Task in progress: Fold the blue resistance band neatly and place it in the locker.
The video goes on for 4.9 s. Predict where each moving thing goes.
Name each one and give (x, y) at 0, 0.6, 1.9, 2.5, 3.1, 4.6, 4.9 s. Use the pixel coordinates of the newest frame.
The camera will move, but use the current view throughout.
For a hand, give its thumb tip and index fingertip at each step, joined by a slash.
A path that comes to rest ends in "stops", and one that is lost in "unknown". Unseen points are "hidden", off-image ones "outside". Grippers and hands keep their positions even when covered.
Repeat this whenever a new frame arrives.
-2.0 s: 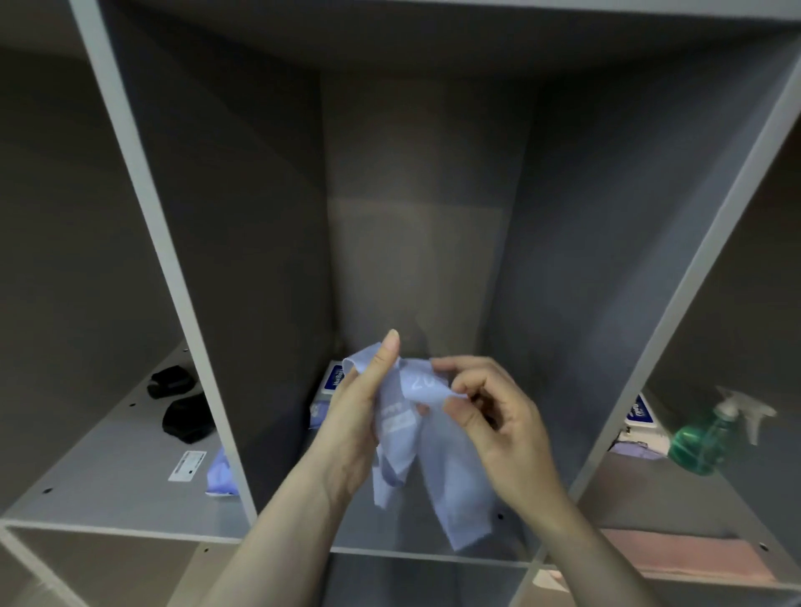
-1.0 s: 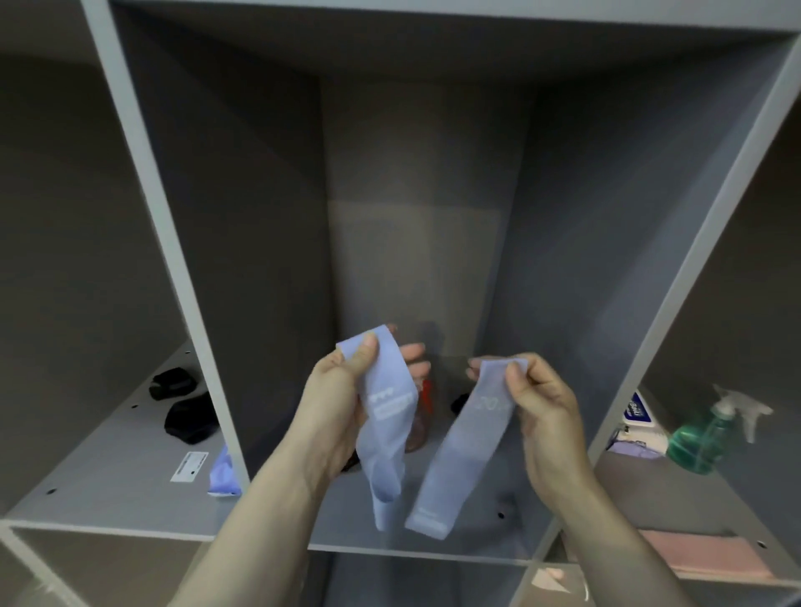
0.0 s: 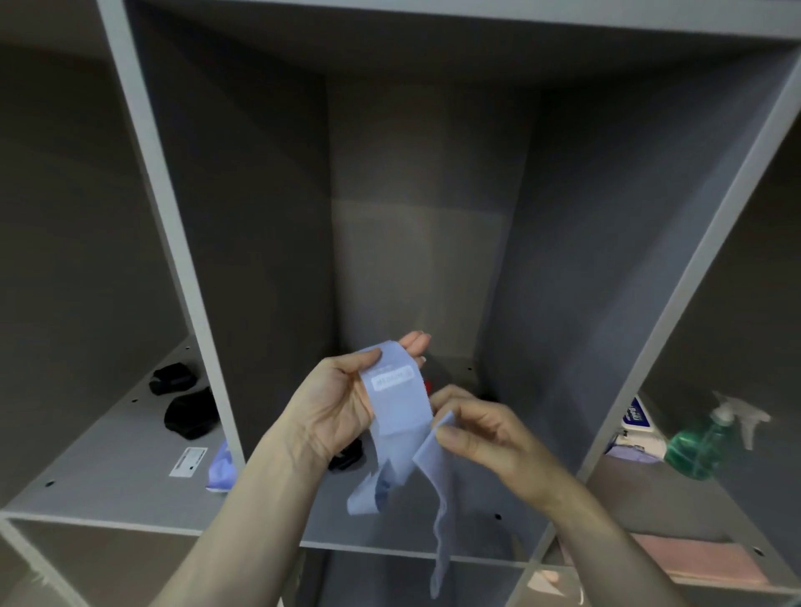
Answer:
blue resistance band: (407, 432) (418, 423) (468, 371) (487, 376) (433, 433) (429, 446) (425, 444)
left hand: (387, 354)/(423, 344) (383, 349)/(425, 367) (370, 398)/(387, 410) (391, 441)/(384, 481) (420, 345)/(422, 328) (442, 360)/(446, 363) (437, 357)/(421, 338)
right hand: (434, 426)/(436, 444) (458, 391)/(447, 401) (532, 321)/(544, 328) (555, 302)/(565, 311) (455, 352)/(466, 363) (442, 366)/(462, 348) (432, 366)/(437, 361)

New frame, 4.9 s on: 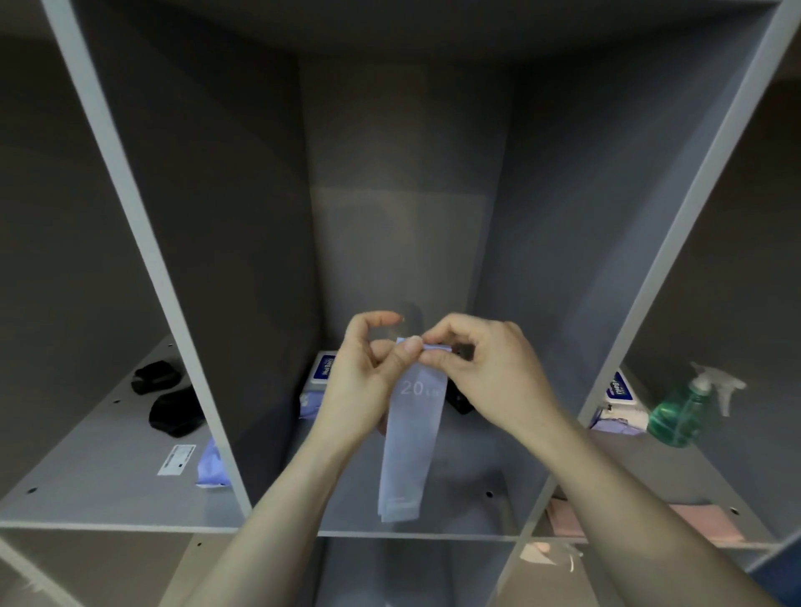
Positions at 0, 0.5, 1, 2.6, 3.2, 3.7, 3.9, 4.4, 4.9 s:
blue resistance band: (412, 428) (420, 442) (460, 475) (613, 476) (597, 490) (608, 491) (591, 487) (591, 487) hidden
left hand: (421, 341)/(405, 322) (464, 427)/(463, 426) (413, 562)/(419, 541) (547, 459)/(538, 457) (533, 466)/(519, 472) (548, 462)/(528, 444) (601, 444)/(578, 430) (548, 537)/(539, 528) outside
right hand: (417, 350)/(421, 345) (437, 361)/(440, 355) (554, 404)/(547, 407) (707, 473)/(713, 468) (681, 483)/(690, 484) (683, 479)/(697, 470) (693, 455)/(696, 442) (638, 525)/(625, 520) outside

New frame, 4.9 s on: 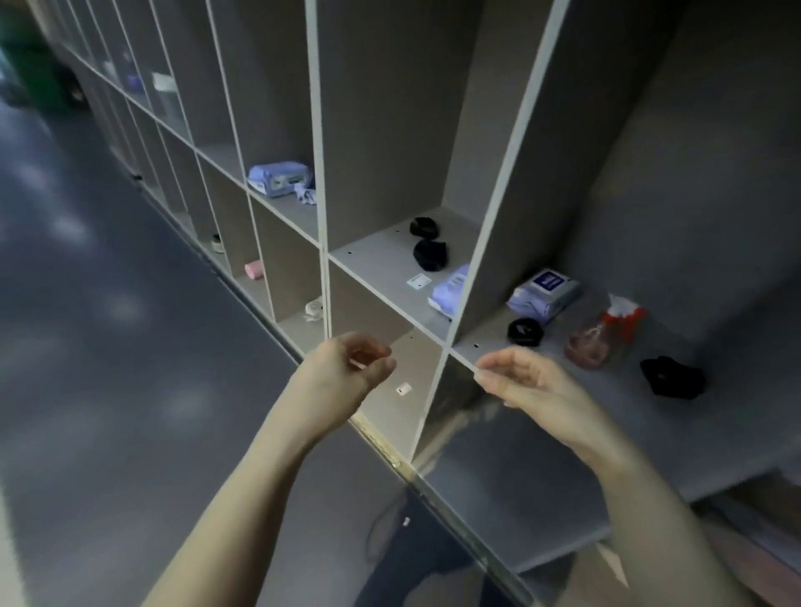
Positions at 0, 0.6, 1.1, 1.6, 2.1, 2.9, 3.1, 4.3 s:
blue resistance band: (304, 194) (304, 194) (304, 194) (304, 194) (304, 194) (288, 133) (276, 110) (274, 96)
left hand: (392, 357)/(391, 355) (309, 254)/(310, 255) (253, 200)/(253, 202) (213, 153)/(213, 151) (268, 159)/(273, 153) (277, 114)/(283, 126) (280, 90)/(277, 97) (267, 76)/(262, 76)
right hand: (476, 376)/(475, 369) (362, 282)/(365, 279) (299, 212)/(298, 200) (253, 184)/(265, 177) (283, 191)/(291, 186) (273, 125)/(279, 127) (253, 90)/(278, 105) (263, 83)/(263, 74)

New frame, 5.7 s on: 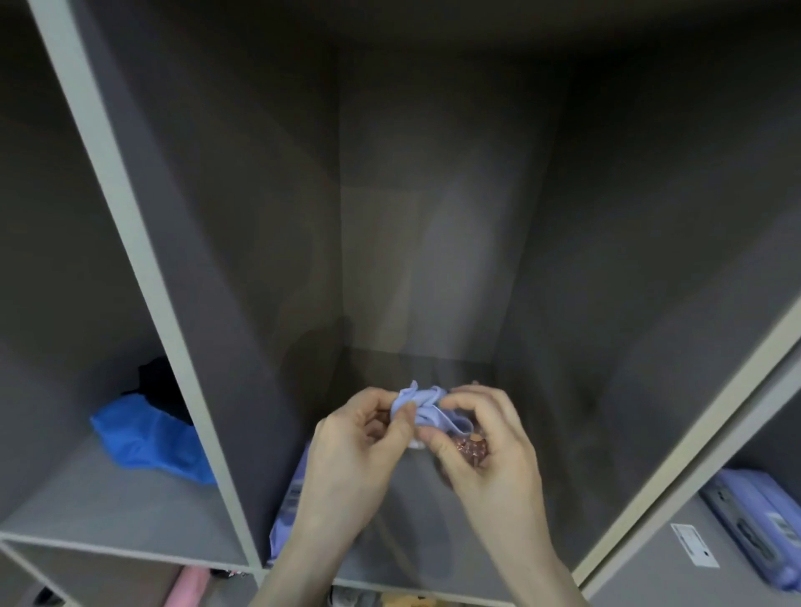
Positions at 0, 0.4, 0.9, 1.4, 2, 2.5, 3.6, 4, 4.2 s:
blue resistance band: (425, 411) (419, 409) (427, 405) (439, 408) (447, 413) (455, 423) (493, 441) (467, 442) (454, 447)
left hand: (416, 407)/(419, 406) (412, 401)/(420, 403) (390, 389)/(386, 414) (423, 397)/(415, 419) (402, 371)/(387, 366) (350, 431)/(402, 392) (475, 449)/(469, 398) (435, 431)/(432, 385) (383, 405)/(421, 361)
right hand: (417, 426)/(433, 419) (427, 422)/(421, 403) (451, 416)/(445, 425) (465, 421)/(459, 432) (461, 425)/(431, 417) (486, 429)/(483, 374) (497, 416)/(471, 374) (508, 430)/(495, 364) (536, 466)/(482, 395)

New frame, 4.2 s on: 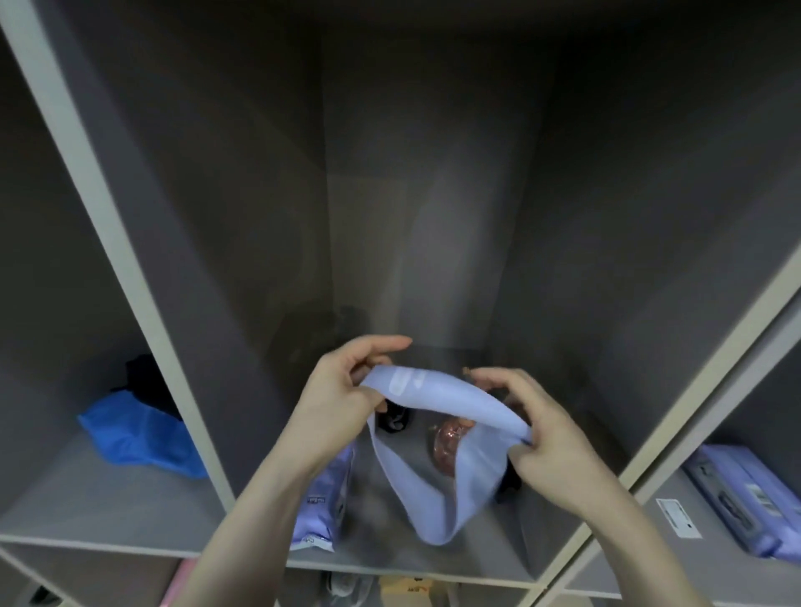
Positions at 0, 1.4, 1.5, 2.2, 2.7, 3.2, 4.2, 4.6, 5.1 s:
blue resistance band: (444, 432) (432, 446) (428, 461) (443, 500) (499, 549) outside outside outside outside
left hand: (373, 394)/(410, 348) (326, 349)/(354, 321) (379, 361)/(400, 338) (435, 433)/(454, 370) (472, 414)/(484, 421) (688, 525)/(679, 527) outside outside outside
right hand: (525, 447)/(471, 381) (481, 428)/(485, 414) (452, 442)/(463, 402) (415, 437)/(433, 369) (483, 449)/(459, 429) (699, 544)/(689, 537) outside outside outside

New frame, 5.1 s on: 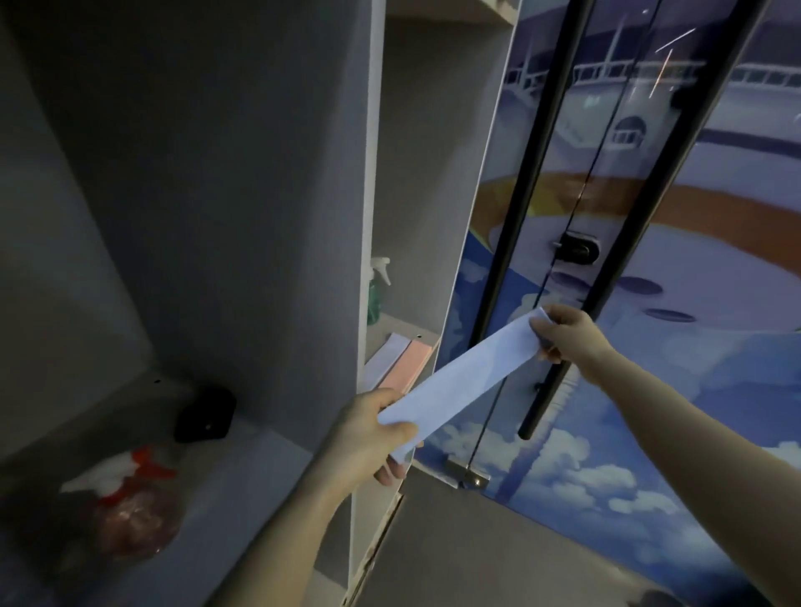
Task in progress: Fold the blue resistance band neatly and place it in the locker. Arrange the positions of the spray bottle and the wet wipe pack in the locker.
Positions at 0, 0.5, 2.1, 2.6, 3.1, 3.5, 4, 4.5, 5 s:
blue resistance band: (461, 384) (425, 320) (368, 378) (369, 376) (390, 356) stops
green spray bottle: (374, 294) (374, 294) (374, 294) (374, 294) (374, 294) (379, 282) (413, 267) (452, 284) outside
left hand: (408, 421)/(418, 409) (391, 342)/(379, 351) unknown
right hand: (533, 320)/(531, 326) (462, 294)/(471, 295) (395, 338)/(396, 335) (396, 337)/(395, 334) (385, 316)/(393, 309) (374, 261)/(372, 259) (405, 222)/(408, 220) (485, 277)/(437, 256) outside

